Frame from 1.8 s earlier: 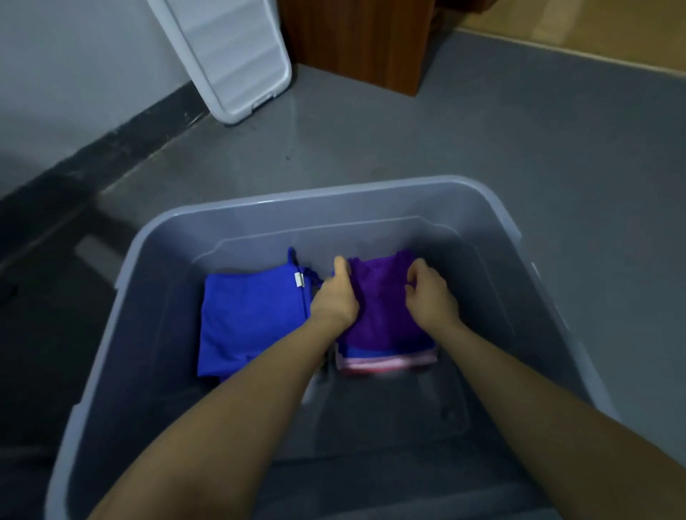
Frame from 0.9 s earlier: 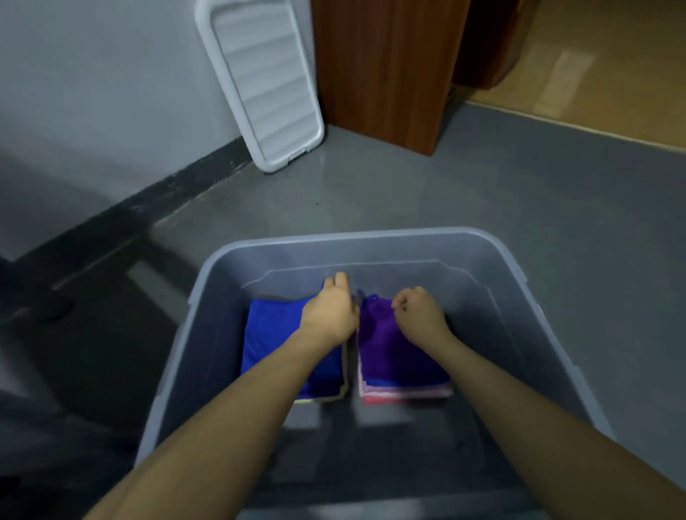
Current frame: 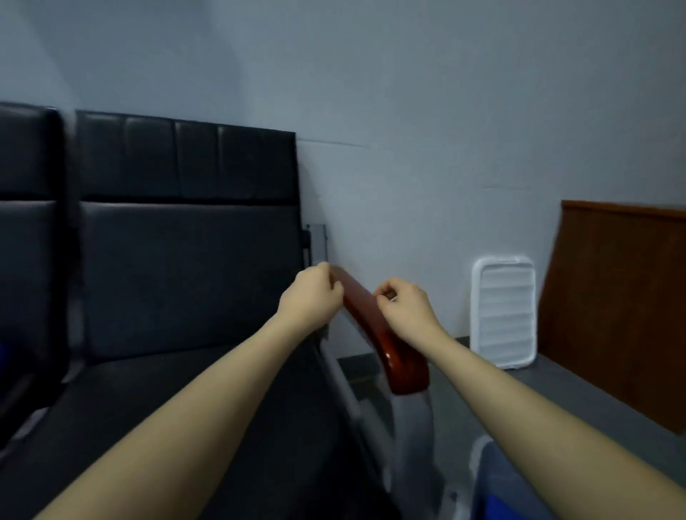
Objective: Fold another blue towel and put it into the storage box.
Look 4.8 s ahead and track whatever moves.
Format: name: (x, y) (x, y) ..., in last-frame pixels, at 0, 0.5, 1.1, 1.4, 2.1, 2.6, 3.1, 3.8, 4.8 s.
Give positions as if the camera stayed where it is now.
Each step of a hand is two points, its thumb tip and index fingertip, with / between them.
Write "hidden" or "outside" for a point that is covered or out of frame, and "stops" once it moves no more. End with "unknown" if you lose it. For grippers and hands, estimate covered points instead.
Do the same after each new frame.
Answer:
blue towel: hidden outside outside outside (13, 438) (152, 390) (181, 363) (196, 377) (230, 375)
left hand: (336, 279)/(334, 283) (56, 342)/(56, 347) outside outside outside (55, 311)/(69, 313) (66, 291)/(77, 293) (167, 336)/(136, 316) (204, 360)/(211, 360)
right hand: (381, 298)/(373, 299) (127, 341)/(117, 346) outside outside (12, 375)/(2, 385) (152, 347)/(138, 349) (180, 309)/(172, 309) (156, 283)/(163, 288) (216, 284)/(203, 283)

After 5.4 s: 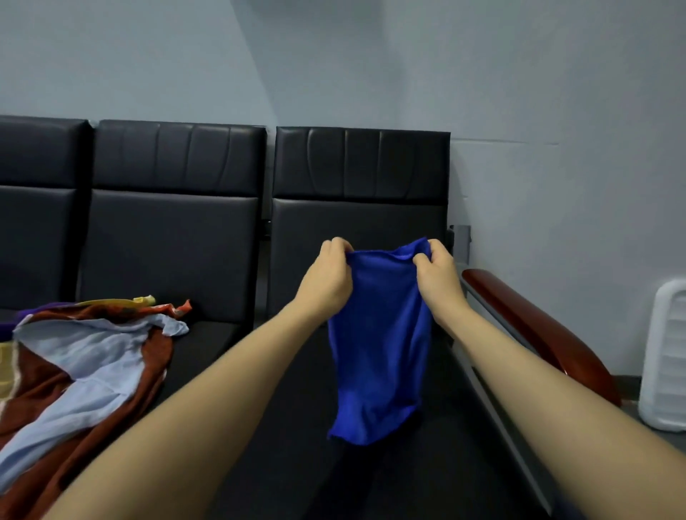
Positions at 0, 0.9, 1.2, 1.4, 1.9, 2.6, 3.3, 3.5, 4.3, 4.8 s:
blue towel: (378, 338) (351, 315) (344, 323) (352, 297) (364, 335) (356, 388) (360, 382) (359, 385) (358, 417) (360, 420)
left hand: (340, 263)/(349, 257) (323, 226)/(326, 220) (309, 237)/(316, 238) (307, 229)/(319, 228) (325, 307)/(327, 309) (318, 353)/(319, 356) (346, 359)/(341, 346) (349, 371)/(340, 356) (349, 393)/(338, 391) (343, 403)/(335, 379)
right hand: (419, 258)/(411, 259) (417, 219)/(413, 232) (410, 236)/(404, 242) (408, 230)/(399, 228) (415, 303)/(407, 311) (390, 356)/(385, 361) (374, 358)/(376, 346) (374, 366)/(368, 342) (366, 370)/(376, 394) (374, 393)/(364, 377)

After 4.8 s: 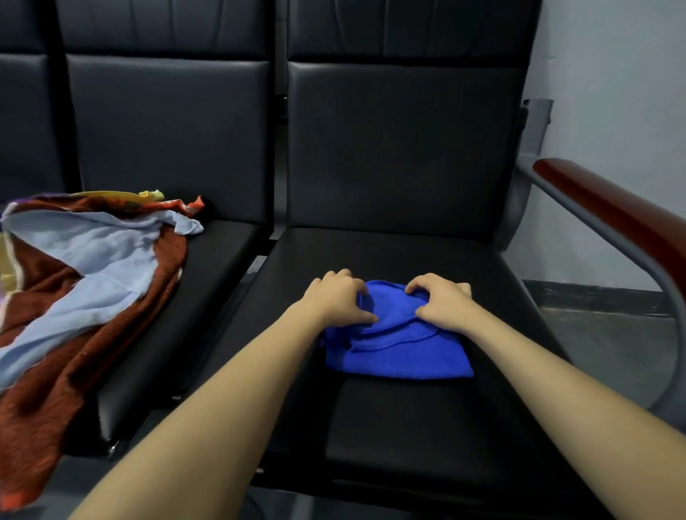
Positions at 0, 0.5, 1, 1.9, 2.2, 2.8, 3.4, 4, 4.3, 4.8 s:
blue towel: (397, 332) (403, 331) (403, 331) (402, 328) (400, 325) (403, 334) (401, 329) (396, 320) (394, 319) (383, 320)
left hand: (378, 314)/(368, 288) (382, 301)/(375, 305) (373, 284)/(374, 282) (365, 295)/(360, 287) (360, 276)/(359, 270) (396, 316)/(376, 309) (353, 293)/(363, 282) (357, 275)/(352, 276) (347, 282)/(332, 268) (346, 303)/(328, 295)
right hand: (414, 305)/(402, 288) (428, 270)/(418, 265) (431, 266)/(416, 273) (439, 269)/(422, 258) (434, 267)/(427, 266) (421, 304)/(414, 299) (432, 287)/(422, 286) (428, 279)/(428, 283) (419, 277)/(429, 275) (410, 289)/(435, 294)

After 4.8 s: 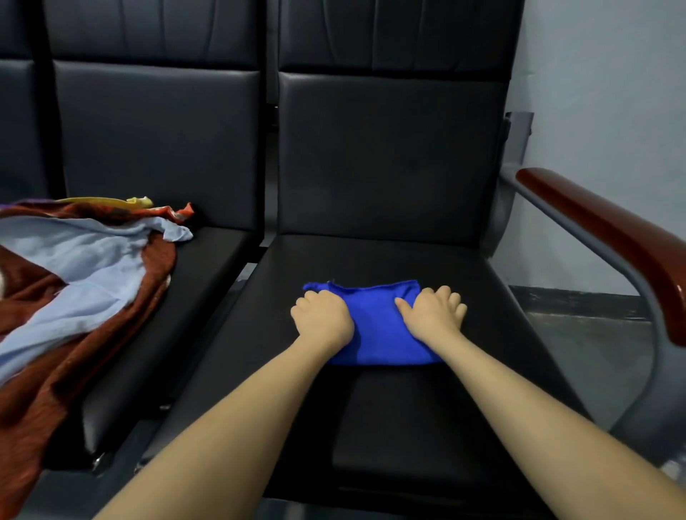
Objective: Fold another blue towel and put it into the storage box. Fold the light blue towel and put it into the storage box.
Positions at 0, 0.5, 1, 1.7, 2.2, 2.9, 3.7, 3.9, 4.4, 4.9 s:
blue towel: (374, 325) (397, 293) (605, 228) outside outside outside outside outside stops
left hand: (337, 308)/(319, 300) (358, 266)/(347, 264) (549, 187)/(520, 184) outside outside outside outside outside outside (634, 182)/(622, 190)
right hand: (400, 294)/(425, 298) (431, 250)/(446, 250) (663, 183)/(666, 190) outside outside outside outside outside outside outside/(684, 222)

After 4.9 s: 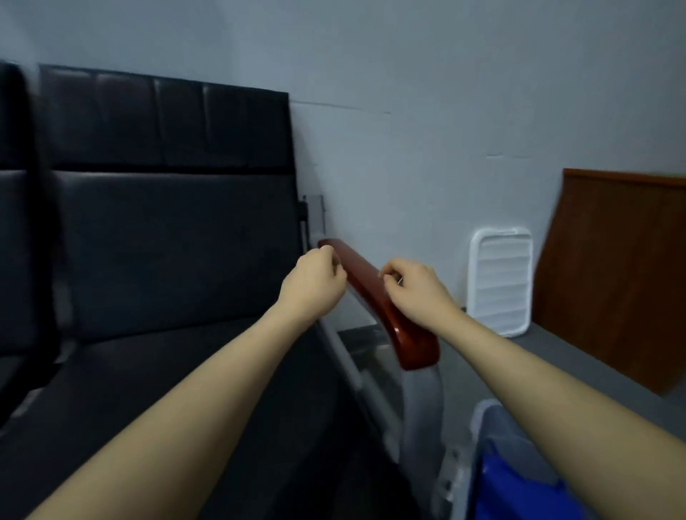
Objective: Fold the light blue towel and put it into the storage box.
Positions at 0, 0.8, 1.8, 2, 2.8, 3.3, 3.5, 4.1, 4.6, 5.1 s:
light blue towel: hidden outside outside outside (106, 367) (180, 401) (168, 410) (181, 403) (189, 421) (191, 403)
left hand: (341, 260)/(341, 264) outside outside outside (70, 272)/(75, 271) (123, 315)/(116, 321) (91, 355)/(88, 360) (119, 349)/(127, 343) (209, 362)/(197, 359) (172, 332)/(175, 348)
right hand: (392, 277)/(382, 279) outside outside outside (145, 259)/(161, 283) (180, 319)/(184, 313) (177, 369)/(185, 365) (227, 341)/(216, 354) (217, 352)/(211, 330) (234, 325)/(226, 328)

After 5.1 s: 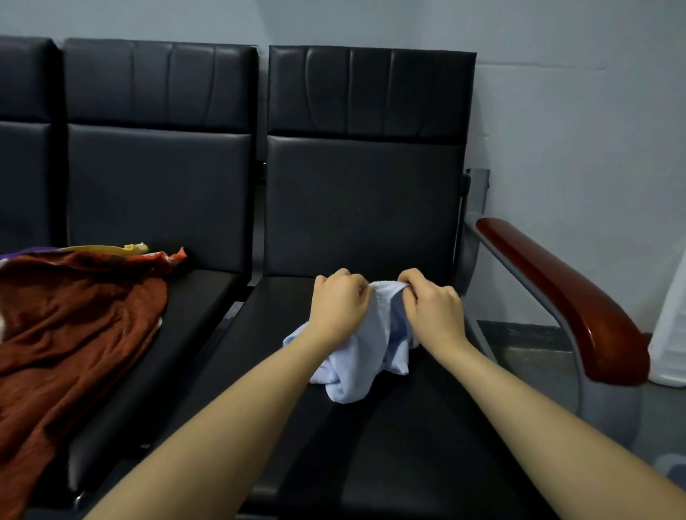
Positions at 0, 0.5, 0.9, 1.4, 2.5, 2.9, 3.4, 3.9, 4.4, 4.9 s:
light blue towel: (367, 341) (358, 303) (368, 259) (374, 314) (376, 254) (367, 271) (372, 281) (373, 292) (378, 248) (369, 289)
left hand: (361, 278)/(358, 292) (310, 186)/(321, 183) (278, 127)/(292, 113) (266, 174)/(277, 166) (262, 152)/(277, 143) (254, 159)/(266, 156) (258, 189)/(268, 176) (274, 206)/(291, 207) (284, 166)/(292, 154) (262, 238)/(275, 251)
right hand: (412, 285)/(403, 286) (443, 206)/(429, 203) (480, 133)/(472, 125) (483, 181)/(472, 177) (503, 149)/(485, 146) (519, 156)/(506, 152) (514, 191)/(507, 186) (501, 219)/(484, 224) (484, 185)/(474, 168) (493, 237)/(479, 241)

